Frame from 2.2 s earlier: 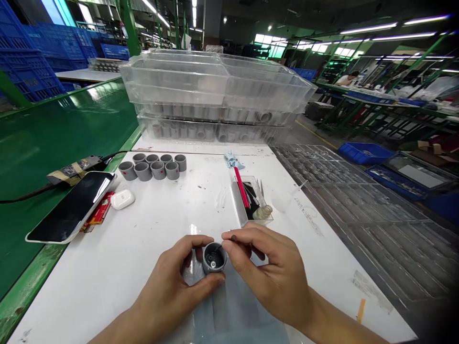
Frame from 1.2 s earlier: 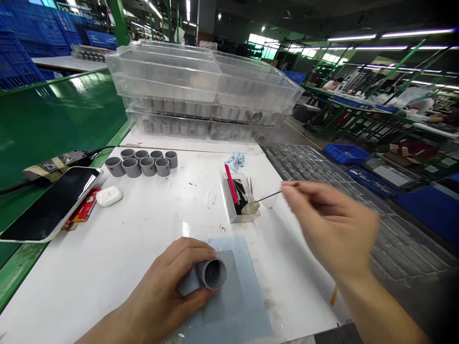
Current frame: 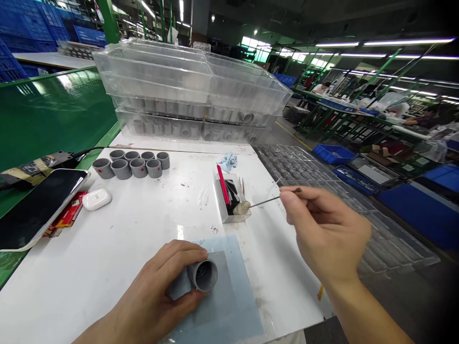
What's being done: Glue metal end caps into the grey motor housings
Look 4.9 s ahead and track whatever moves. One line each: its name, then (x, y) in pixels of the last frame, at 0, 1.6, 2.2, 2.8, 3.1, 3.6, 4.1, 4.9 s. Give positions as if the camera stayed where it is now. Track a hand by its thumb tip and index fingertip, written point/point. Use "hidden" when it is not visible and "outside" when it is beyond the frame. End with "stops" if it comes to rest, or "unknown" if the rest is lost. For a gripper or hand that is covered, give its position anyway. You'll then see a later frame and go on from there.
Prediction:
grey motor housing: (103, 168) (103, 168) (86, 159) (177, 251) (177, 258) (178, 260) (178, 266) (178, 267)
white glue bottle: (265, 192) (297, 160) (262, 198) (261, 237) (258, 246) (250, 246) (239, 245) (236, 242)
thin metal applicator rod: (273, 198) (249, 198) stops
right hand: (287, 196)/(285, 191) (294, 159)/(286, 145) (259, 198)/(256, 184) (247, 233)/(230, 234) (251, 246)/(226, 243) (242, 247)/(221, 244) (228, 245)/(213, 252) (226, 240)/(218, 256)

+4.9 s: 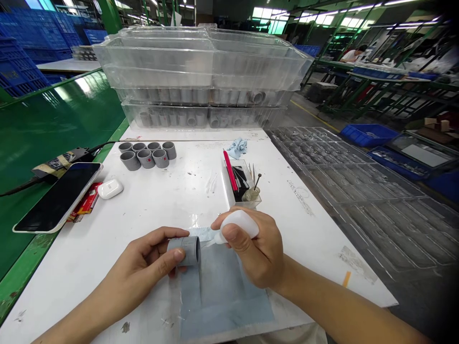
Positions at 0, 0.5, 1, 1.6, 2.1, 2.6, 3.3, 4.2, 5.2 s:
white glue bottle: (238, 226) (239, 225) (239, 222) (242, 223) (240, 220) (239, 224) (249, 218) (239, 220) (234, 226)
left hand: (185, 245)/(188, 237) (185, 243)/(188, 237) (186, 243)/(189, 237) (190, 252)/(187, 231) (189, 253)/(189, 233) (190, 253)/(189, 233) (184, 258)/(179, 247) (184, 258)/(181, 249) (181, 265)/(183, 250)
right hand: (225, 224)/(220, 241) (225, 222)/(218, 237) (227, 217)/(220, 235) (233, 220)/(220, 229) (227, 216)/(221, 233) (224, 220)/(224, 242) (240, 213)/(224, 232) (224, 216)/(214, 230) (219, 219)/(208, 236)

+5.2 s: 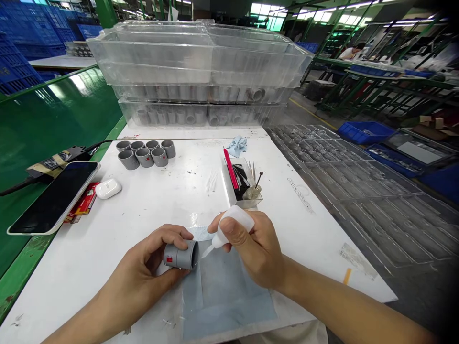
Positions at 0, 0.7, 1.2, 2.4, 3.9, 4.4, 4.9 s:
white glue bottle: (234, 225) (231, 223) (236, 217) (291, 164) (275, 179) stops
metal end cap: hidden hidden hidden hidden (406, 179) (329, 209) (276, 231)
right hand: (222, 219)/(210, 236) (219, 220)/(211, 237) (223, 214)/(214, 229) (293, 165)/(287, 159) (397, 177)/(401, 176) (349, 213)/(332, 203) (291, 235)/(274, 230)

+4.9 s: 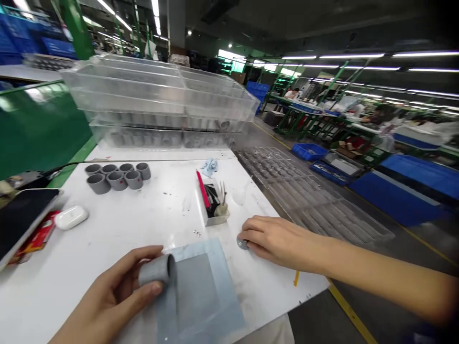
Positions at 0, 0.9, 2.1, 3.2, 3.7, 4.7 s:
grey motor housing: hidden (150, 264) (151, 266) (151, 268) (148, 260) (164, 266)
metal end cap: (242, 242) (172, 251) (168, 261) (167, 264) (166, 253) (164, 267)
right hand: (253, 244)/(241, 240) (187, 251)/(173, 244) (183, 263)/(169, 257) (181, 263)/(168, 258) (175, 256)/(171, 256) (226, 198)/(228, 197)

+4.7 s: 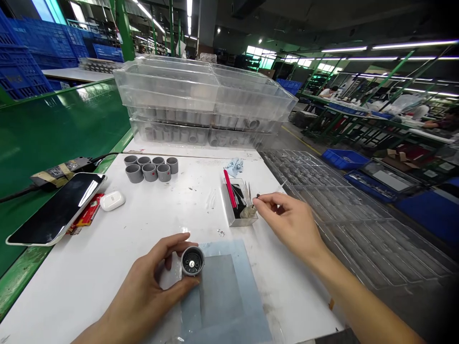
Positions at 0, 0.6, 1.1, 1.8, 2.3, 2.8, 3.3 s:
grey motor housing: (191, 261) (192, 260) (191, 259) (195, 265) (200, 277) (202, 282) (199, 274)
thin metal applicator rod: (255, 202) (206, 245) (200, 239) (267, 199) (284, 213) (214, 267) (274, 234)
left hand: (192, 272)/(186, 236) (192, 271)/(184, 235) (190, 272)/(183, 235) (192, 274)/(198, 251) (185, 282)/(204, 258) (188, 286)/(208, 262) (189, 279)/(204, 254)
right hand: (259, 202)/(259, 201) (219, 245)/(211, 242) (205, 240)/(197, 239) (273, 199)/(272, 200) (300, 212)/(307, 213) (220, 269)/(211, 266) (283, 232)/(290, 226)

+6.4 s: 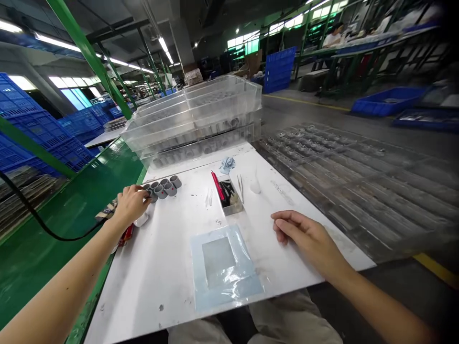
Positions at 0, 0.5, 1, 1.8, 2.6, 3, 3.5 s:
grey motor housing: (151, 196) (185, 242) (188, 251) (183, 248) (180, 253) (183, 247) (183, 245)
white glue bottle: (255, 186) (255, 184) (249, 192) (215, 209) (210, 219) stops
left hand: (152, 198)/(148, 195) (189, 248)/(186, 234) (191, 255)/(189, 240) (186, 251)/(183, 236) (172, 239)/(186, 244) (175, 239)/(182, 232) (188, 249)/(184, 232)
right hand: (277, 220)/(273, 221) (251, 189)/(253, 177) (238, 194)/(237, 174) (200, 204)/(198, 217) (193, 219)/(203, 237) (192, 218)/(208, 237) (193, 218)/(206, 235)

